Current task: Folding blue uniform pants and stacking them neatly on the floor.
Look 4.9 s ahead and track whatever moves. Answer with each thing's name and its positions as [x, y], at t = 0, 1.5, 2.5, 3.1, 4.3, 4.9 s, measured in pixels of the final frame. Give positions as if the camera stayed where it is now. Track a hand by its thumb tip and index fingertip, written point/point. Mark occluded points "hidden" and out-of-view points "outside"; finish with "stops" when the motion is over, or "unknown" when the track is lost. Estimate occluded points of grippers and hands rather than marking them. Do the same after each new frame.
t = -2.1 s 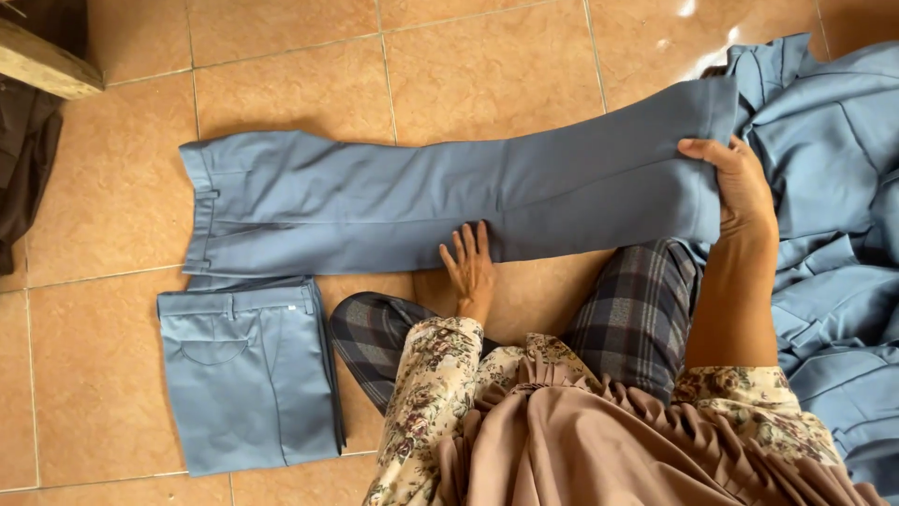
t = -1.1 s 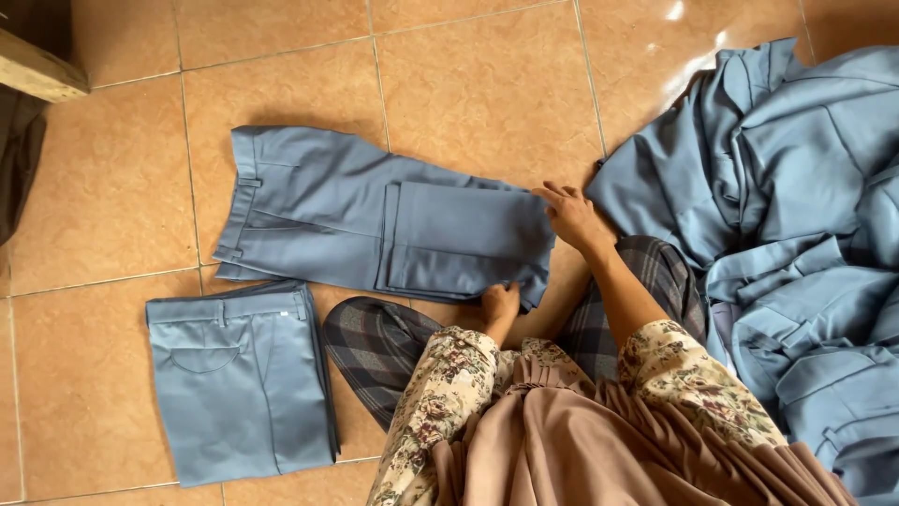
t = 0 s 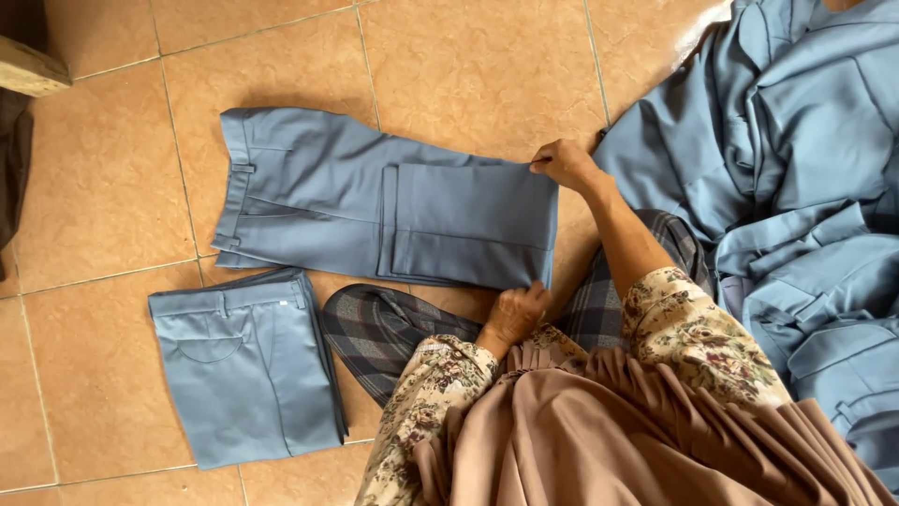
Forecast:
blue uniform pants: [386, 205] [412, 202] [464, 208] [464, 202] [476, 209] [476, 209]
left hand: [539, 293]/[539, 296] [439, 254]/[420, 222] [500, 296]/[498, 300] [521, 281]/[524, 283] [397, 229]/[386, 216] [411, 251]/[373, 241]
right hand: [530, 174]/[533, 168] [575, 211]/[591, 200] [511, 244]/[505, 233] [562, 196]/[564, 181] [514, 262]/[519, 228] [507, 301]/[526, 248]

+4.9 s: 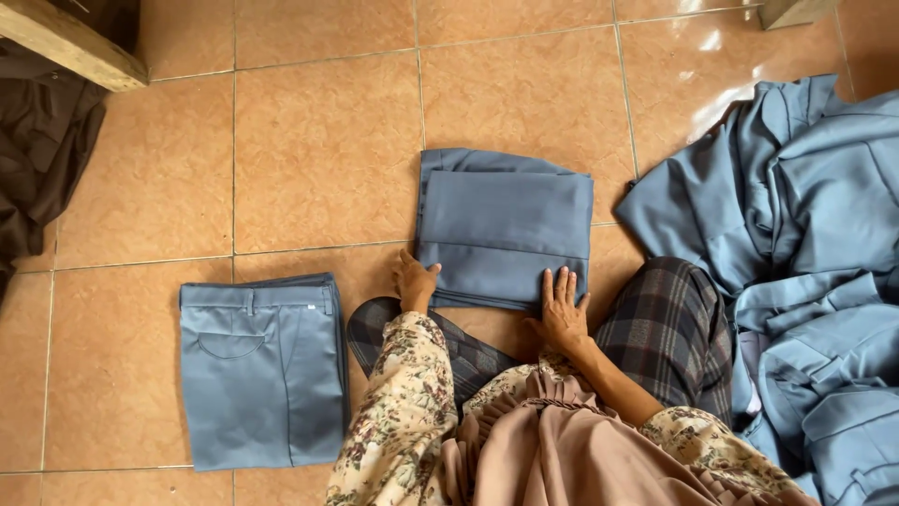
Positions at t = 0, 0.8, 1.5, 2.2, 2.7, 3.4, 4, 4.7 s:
blue uniform pants: [504, 231] [437, 241] [483, 209] [478, 212] [482, 209] [485, 213] [483, 220] [486, 231]
left hand: [438, 266]/[401, 254] [443, 222]/[407, 207] [422, 264]/[421, 256] [424, 259]/[427, 263] [431, 263]/[425, 269] [435, 273]/[424, 280] [429, 281]/[413, 264] [497, 289]/[490, 304]
right hand: [528, 322]/[550, 271] [523, 301]/[519, 299] [552, 271]/[563, 258] [553, 270]/[558, 272] [570, 255]/[569, 264] [568, 268]/[574, 266] [570, 274]/[575, 258] [559, 294]/[561, 285]

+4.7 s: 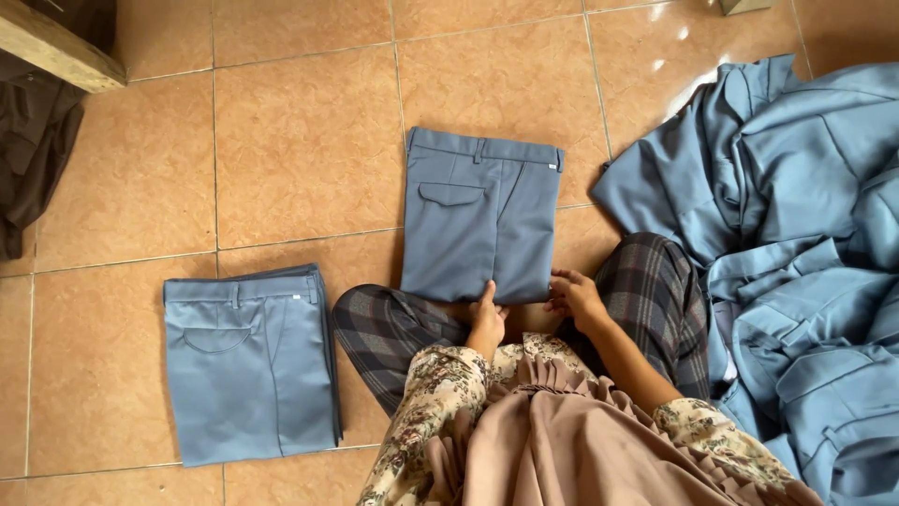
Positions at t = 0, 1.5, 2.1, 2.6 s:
blue uniform pants: [480, 218] [209, 424] [240, 387] [237, 400]
left hand: [492, 276]/[484, 291] outside [276, 462]/[265, 475] [277, 475]/[270, 490]
right hand: [553, 279]/[555, 271] [261, 315]/[285, 284] [303, 317]/[308, 294] [298, 315]/[306, 301]

